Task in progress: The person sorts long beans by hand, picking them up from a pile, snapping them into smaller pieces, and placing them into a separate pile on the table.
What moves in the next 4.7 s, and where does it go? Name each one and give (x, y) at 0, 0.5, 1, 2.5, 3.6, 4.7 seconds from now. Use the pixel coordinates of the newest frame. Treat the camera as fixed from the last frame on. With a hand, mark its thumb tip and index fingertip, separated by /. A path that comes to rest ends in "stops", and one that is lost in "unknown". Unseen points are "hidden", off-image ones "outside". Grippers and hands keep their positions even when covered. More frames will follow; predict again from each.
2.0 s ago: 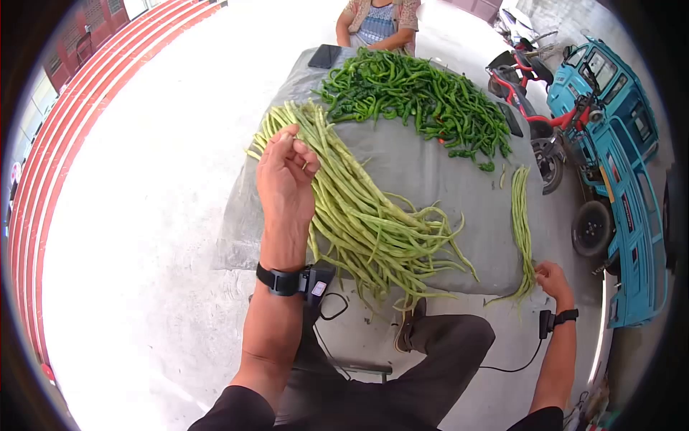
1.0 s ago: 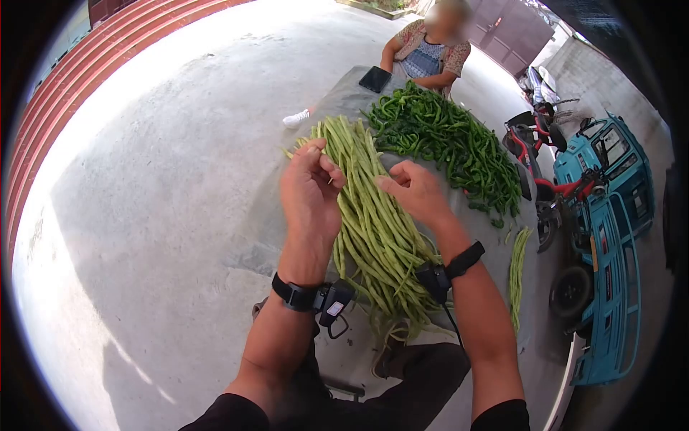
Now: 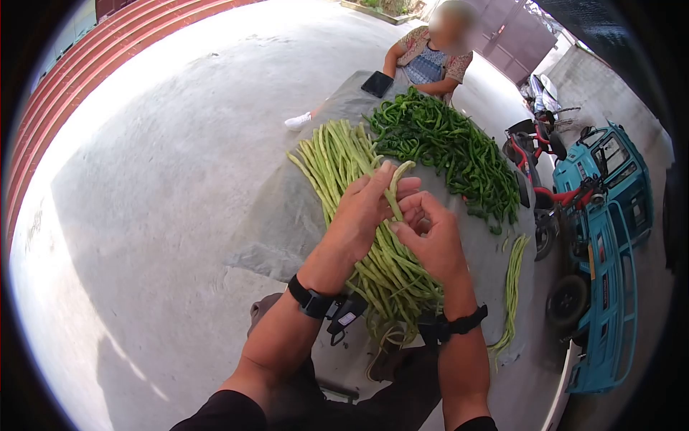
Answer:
pair of long green beans: (396, 215) (404, 225) (403, 217) (382, 217) (415, 223) (420, 246)
left hand: (386, 165)/(403, 172) (411, 175)/(420, 161) (389, 160)/(400, 143) (385, 156)/(400, 138) (452, 196)/(459, 190) (504, 254)/(504, 236)
right hand: (393, 224)/(402, 210) (423, 253)/(422, 244) (467, 263)/(462, 258) (439, 254)/(440, 251) (464, 273)/(472, 253) (471, 258)/(490, 246)

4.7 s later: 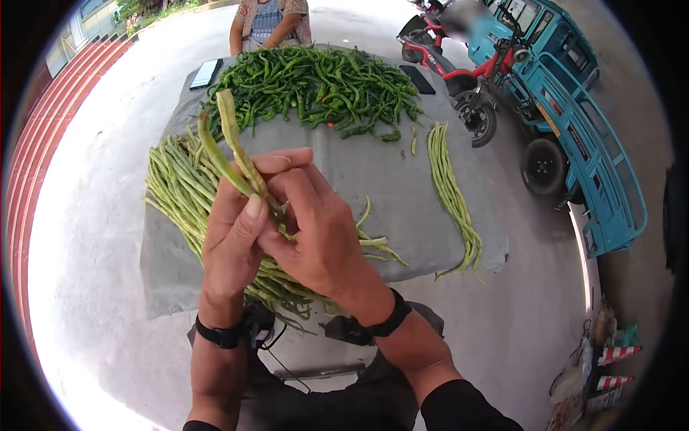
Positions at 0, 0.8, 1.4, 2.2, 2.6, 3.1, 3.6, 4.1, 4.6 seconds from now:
pair of long green beans: (274, 212) (569, 257) (465, 183) (357, 190) hidden hidden hidden hidden hidden
pair of long green beans: hidden hidden hidden hidden hidden hidden hidden (184, 227) (174, 202)
left hand: (253, 198)/(282, 161) (259, 178)/(271, 151) (250, 174)/(264, 156) (258, 207)/(273, 194) (215, 183)/(227, 181) (176, 164)/(161, 170) (186, 167)/(160, 172) (173, 177)/(158, 175) (157, 155)/(146, 146)
right hand: (262, 216)/(272, 186) (620, 215)/(616, 207) (479, 156)/(485, 162) (444, 143)/(452, 142) (345, 175)/(347, 166) (326, 169)/(331, 153) (345, 177)/(348, 164) (348, 178)/(350, 167) (351, 177)/(351, 167)

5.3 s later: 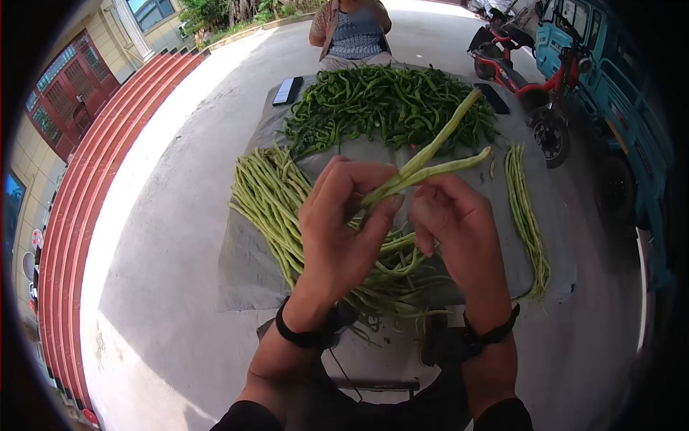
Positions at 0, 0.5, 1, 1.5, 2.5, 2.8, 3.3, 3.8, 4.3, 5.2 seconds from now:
pair of long green beans: (382, 192) (415, 203) (437, 198) (455, 189) (553, 253) (582, 255) (634, 292) (632, 342) (574, 258) (520, 215)
left hand: (388, 200)/(384, 178) (414, 214)/(417, 191) (425, 216)/(436, 181) (425, 217)/(445, 173) (470, 283)/(481, 261) (477, 284)/(485, 270) (478, 318)/(492, 302) (456, 297)/(471, 281) (442, 283)/(454, 268) (428, 264)/(438, 247)
right hand: (417, 200)/(407, 182) (447, 183)/(435, 177) (486, 169)/(468, 164) (493, 169)/(472, 162) (657, 236)/(654, 222) unknown

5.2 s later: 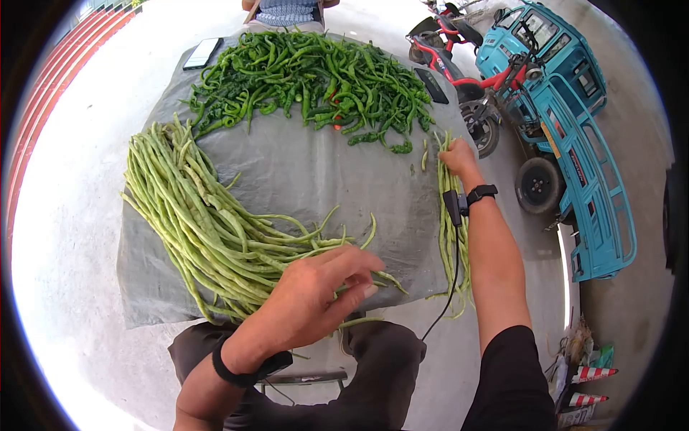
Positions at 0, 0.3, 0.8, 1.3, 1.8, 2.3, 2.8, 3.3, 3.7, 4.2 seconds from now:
pair of long green beans: hidden hidden hidden hidden hidden hidden hidden (167, 243) (198, 214) (314, 250)
left hand: (365, 288)/(377, 268) (371, 288)/(384, 271) (367, 288)/(376, 275) (259, 233)/(275, 219) (261, 216)/(272, 212) (146, 184)/(133, 182) (163, 176)/(141, 181) (145, 181)/(127, 174) (204, 186)/(178, 148) (315, 252)/(320, 219)
right hand: (440, 153)/(450, 153) (442, 155)/(455, 149) (424, 171)/(427, 169) (313, 223)/(320, 208) (325, 213)/(332, 200) (367, 214)/(372, 205) (372, 213)/(377, 204) (373, 215)/(378, 207) (353, 226)/(351, 214) (356, 222)/(340, 199)

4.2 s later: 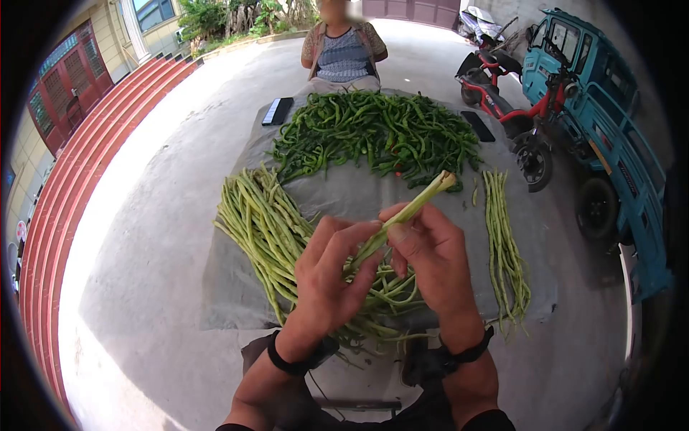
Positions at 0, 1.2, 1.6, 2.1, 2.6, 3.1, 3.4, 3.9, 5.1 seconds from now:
pair of long green beans: (369, 248) (430, 263) (425, 264) (425, 254) (461, 269) (504, 275) (550, 295) (605, 319) (512, 237)
left hand: (372, 254)/(373, 227) (422, 279)/(421, 271) (423, 279)/(428, 250) (412, 276)/(419, 236) (438, 280)/(452, 277) (446, 294)/(457, 298) (462, 335)/(470, 327) (453, 338)/(474, 312) (407, 296)/(417, 276)
right hand: (393, 227)/(386, 216) (471, 202)/(453, 202) (465, 205)/(452, 202) (456, 209)/(448, 205) (542, 201)/(527, 188) (626, 241)/(622, 217) (646, 257)/(644, 228) unknown

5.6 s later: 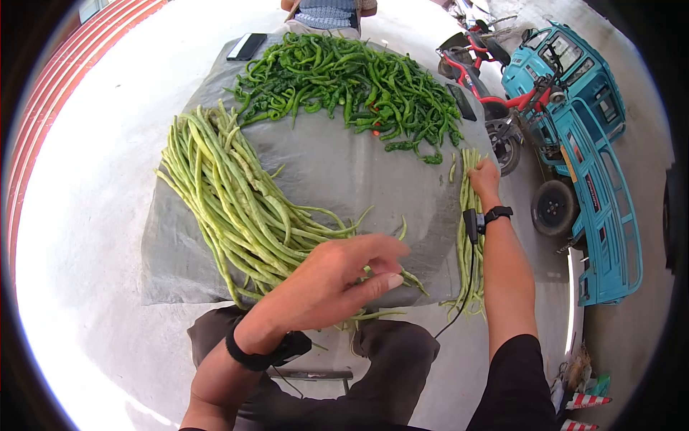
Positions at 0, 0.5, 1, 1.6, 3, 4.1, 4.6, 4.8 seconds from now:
pair of long green beans: hidden hidden hidden hidden (232, 194) (406, 248) (415, 240) (419, 238)
left hand: (394, 280)/(404, 255) (382, 273)/(388, 248) (229, 170)/(226, 167) (232, 149)/(205, 160) (203, 130)/(191, 115) (393, 264)/(404, 240) (411, 258)/(419, 231) (419, 249)/(422, 226)
right hand: (468, 168)/(479, 169) (465, 164)/(465, 164) (433, 195)/(434, 174) (433, 210)/(435, 192) (436, 214)/(437, 201) (458, 214)/(438, 188) (480, 204)/(469, 178) (482, 203)/(472, 178)

